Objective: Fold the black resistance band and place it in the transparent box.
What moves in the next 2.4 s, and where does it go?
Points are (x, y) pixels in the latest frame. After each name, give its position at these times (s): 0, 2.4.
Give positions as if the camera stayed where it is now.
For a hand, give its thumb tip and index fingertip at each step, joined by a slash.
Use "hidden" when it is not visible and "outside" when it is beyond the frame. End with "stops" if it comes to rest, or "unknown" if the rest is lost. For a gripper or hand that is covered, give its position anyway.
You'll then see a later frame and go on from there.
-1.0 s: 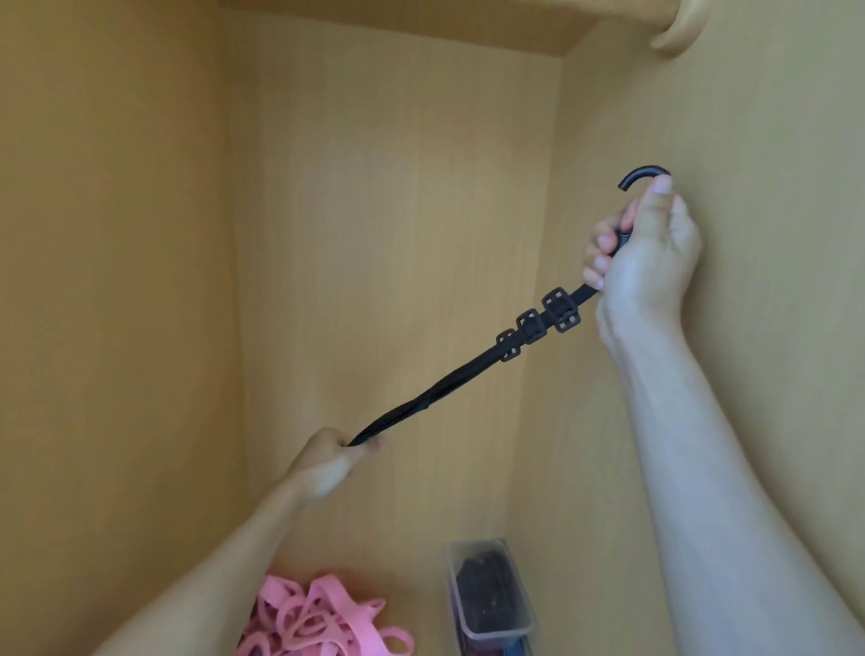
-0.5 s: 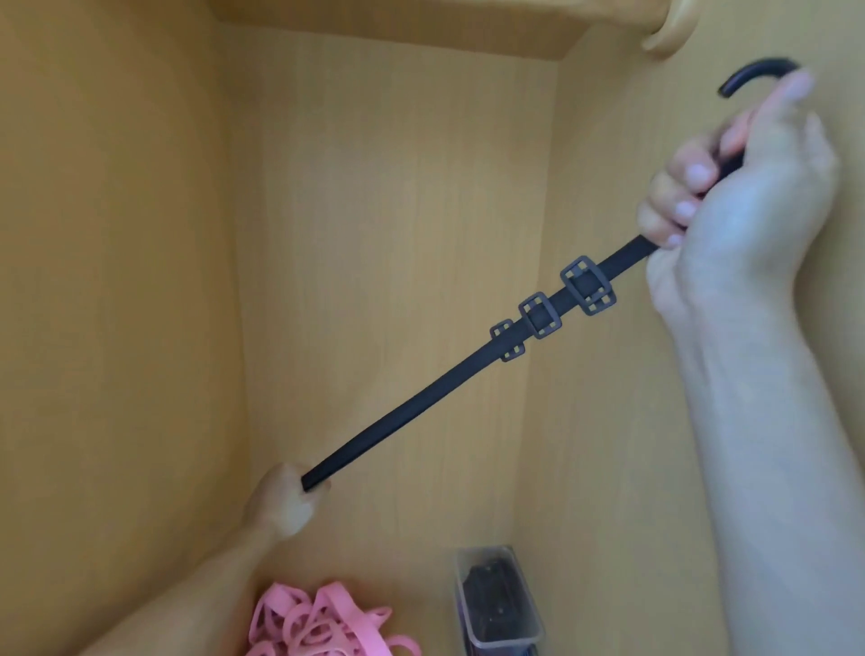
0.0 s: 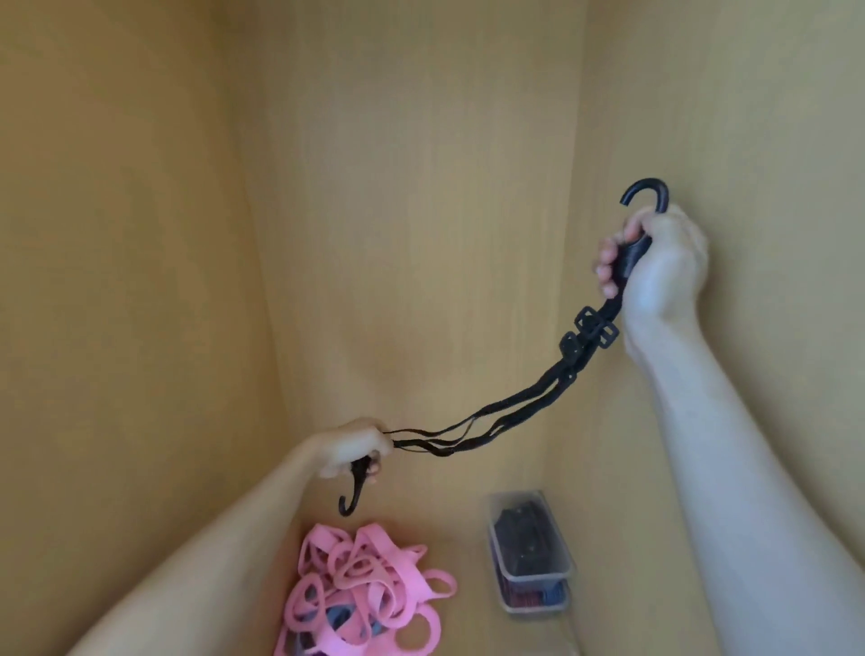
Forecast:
black resistance band with hooks: (541, 388) (505, 505)
left hand: (383, 460)/(386, 451) (460, 499)/(463, 510)
right hand: (629, 233)/(629, 239) (486, 488)/(496, 466)

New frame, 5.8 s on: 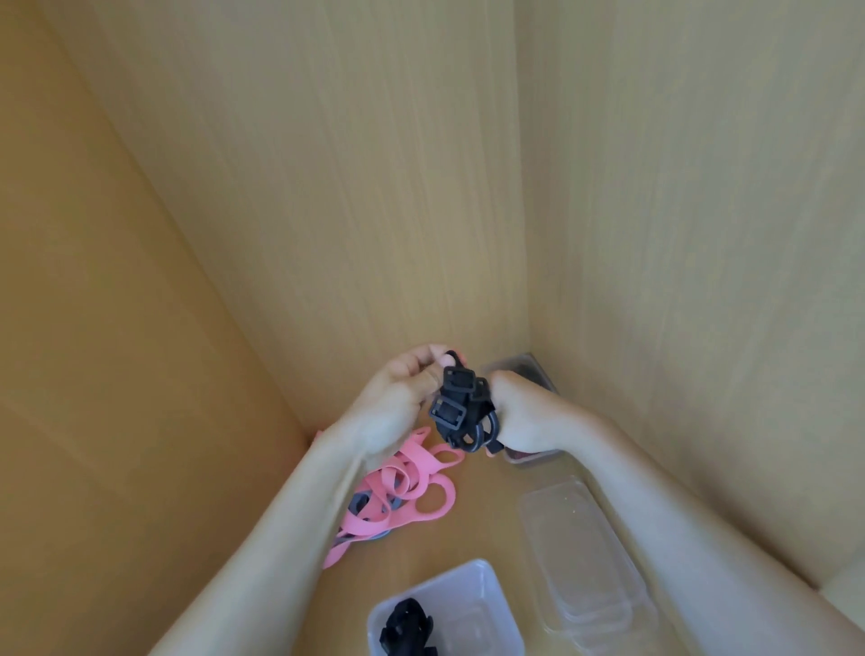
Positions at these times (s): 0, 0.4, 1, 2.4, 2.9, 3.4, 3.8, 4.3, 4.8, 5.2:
black resistance band with hooks: (464, 408) (455, 425) (437, 438) (433, 423) (441, 445) (443, 473) (444, 506) (439, 571) (460, 613) (453, 633)
left hand: (450, 361)/(459, 372) (451, 385)/(461, 391) (429, 396)/(438, 396) (410, 401)/(418, 401) (425, 424)/(436, 420) (431, 451)/(445, 446) (429, 491)/(439, 487) (417, 539)/(436, 545) (410, 649)/(407, 594) outside/(425, 596)

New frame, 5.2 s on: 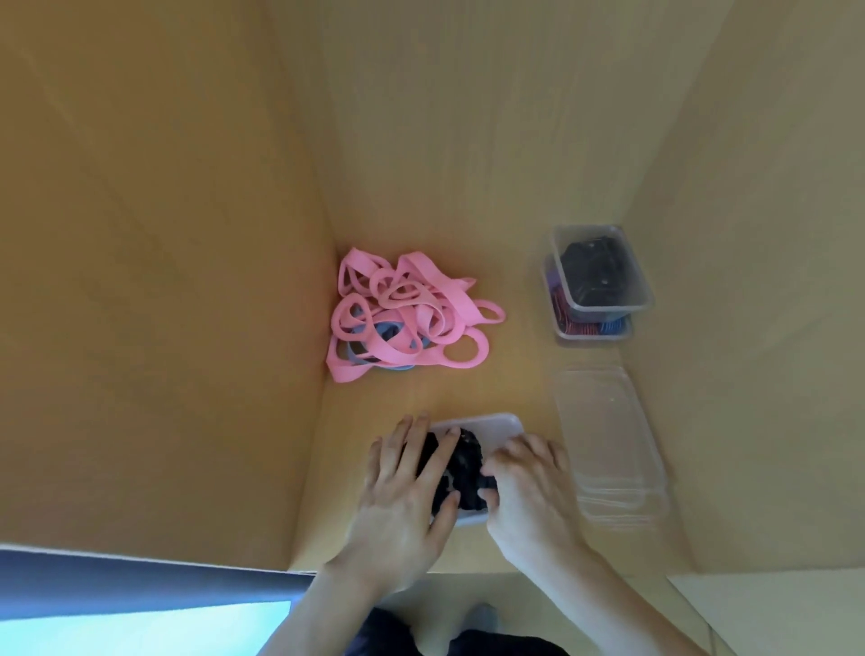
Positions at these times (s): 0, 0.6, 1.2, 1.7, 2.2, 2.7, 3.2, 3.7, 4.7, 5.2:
transparent plastic lid: (608, 427) (608, 427) (608, 427) (605, 422) (580, 405) (492, 413) (454, 455) (456, 458) (450, 458) (446, 459)
left hand: (451, 491)/(450, 431) (488, 524)/(480, 451) (490, 524)/(488, 445) (495, 515)/(489, 442) (463, 466)/(460, 408) (421, 420)/(417, 431) (401, 465)/(382, 418) (396, 468)/(388, 425) (458, 486)/(418, 406) (459, 516)/(419, 405)
right hand: (484, 495)/(478, 487) (508, 485)/(490, 476) (563, 469)/(585, 470) (589, 473)/(607, 484) (656, 448)/(642, 448) (578, 429)/(573, 409) (512, 425)/(511, 408) (521, 438)/(512, 407) (474, 448)/(479, 398) (461, 510)/(458, 414)

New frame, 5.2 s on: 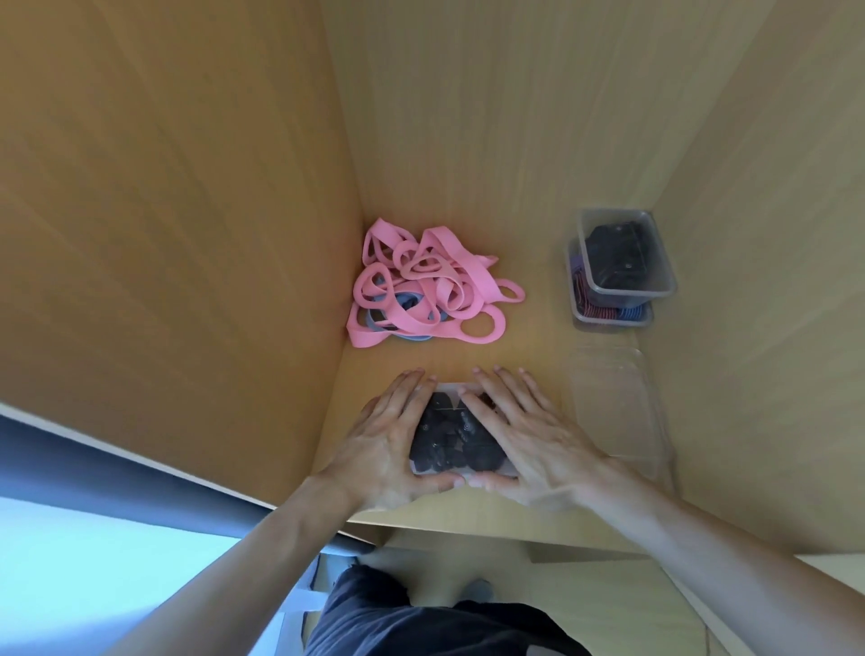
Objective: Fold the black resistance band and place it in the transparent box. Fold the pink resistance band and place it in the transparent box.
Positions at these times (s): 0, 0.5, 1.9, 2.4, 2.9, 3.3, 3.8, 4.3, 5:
black resistance band with hooks: (473, 436) (486, 432) (504, 389) (524, 348) (541, 332) (638, 231) (646, 229) (651, 240) (651, 240)
transparent plastic box: (456, 436) (460, 428) (483, 384) (497, 352) (530, 310) (631, 232) (639, 229) (650, 227) (650, 227)
transparent plastic lid: (456, 429) (460, 423) (485, 361) (502, 329) (537, 292) (640, 223) (647, 222) (654, 223) (654, 223)
left hand: (463, 478)/(432, 372) (448, 469)/(415, 358) (475, 398)/(447, 317) (466, 329)/(455, 284) (479, 287)/(479, 272) (429, 311)/(447, 308) (417, 348)/(432, 335) (412, 396)/(422, 360) (389, 340)/(403, 327)
right hand: (466, 473)/(470, 384) (467, 476)/(468, 386) (494, 407)/(505, 353) unknown

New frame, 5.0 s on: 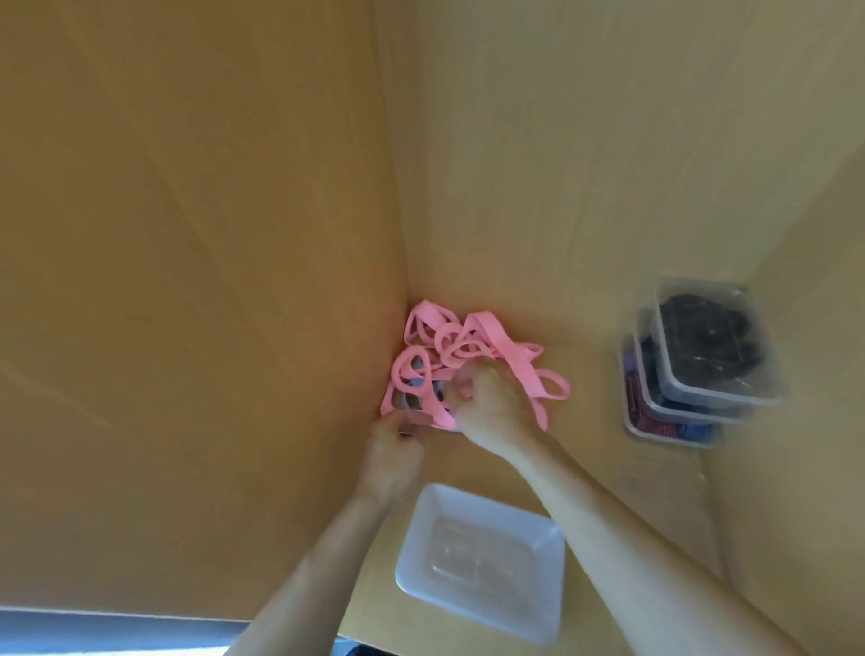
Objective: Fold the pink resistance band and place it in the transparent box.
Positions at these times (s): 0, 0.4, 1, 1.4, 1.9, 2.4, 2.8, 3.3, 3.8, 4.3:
pink resistance band with loop handles: (424, 387) (429, 376) (454, 408) (439, 413) (465, 369) (472, 291) (518, 255) (531, 238) (565, 252) (572, 259)
pink resistance band with loop handles: (503, 346) (503, 346) (503, 346) (483, 354) (522, 314) (538, 255) (605, 184) (587, 238) (565, 232) (514, 247)
left hand: (420, 438)/(436, 425) (410, 417)/(415, 412) (414, 397)/(429, 398) (397, 407)/(415, 409) (428, 327)/(436, 333) (464, 221)/(477, 233) (496, 103)/(521, 121) outside/(555, 29) (547, 19)/(577, 53) (513, 38)/(546, 84)
right hand: (451, 386)/(463, 405) (439, 392)/(436, 392) (499, 356)/(497, 354) (496, 363)/(489, 360) (534, 281)/(542, 276) (565, 168)/(579, 155) (610, 63)/(611, 40) (592, 100)/(607, 92) (568, 139)/(586, 129) (586, 53)/(581, 54)

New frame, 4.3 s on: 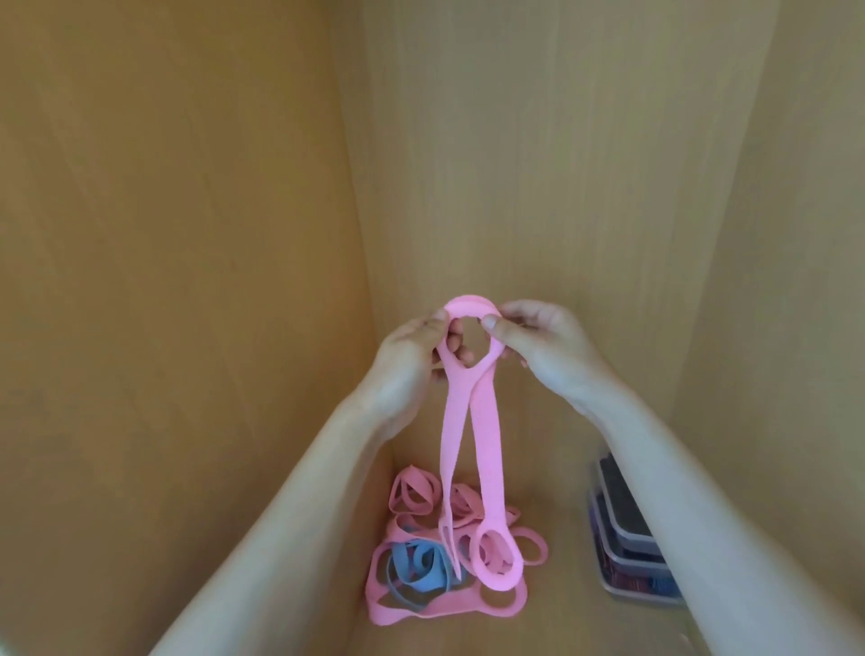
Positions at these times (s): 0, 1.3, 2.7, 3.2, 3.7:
pink resistance band with loop handles: (488, 440) (479, 397) (473, 399) (484, 457) (482, 434)
pink resistance band with loop handles: (453, 433) (463, 389) (480, 402) (490, 458) (490, 433)
left hand: (442, 315)/(462, 338) (421, 250)/(455, 270) (467, 398)/(486, 363) (487, 412)/(501, 388) (459, 383)/(466, 356)
right hand: (484, 320)/(479, 322) (477, 252)/(470, 250) (517, 514)/(499, 511) unknown

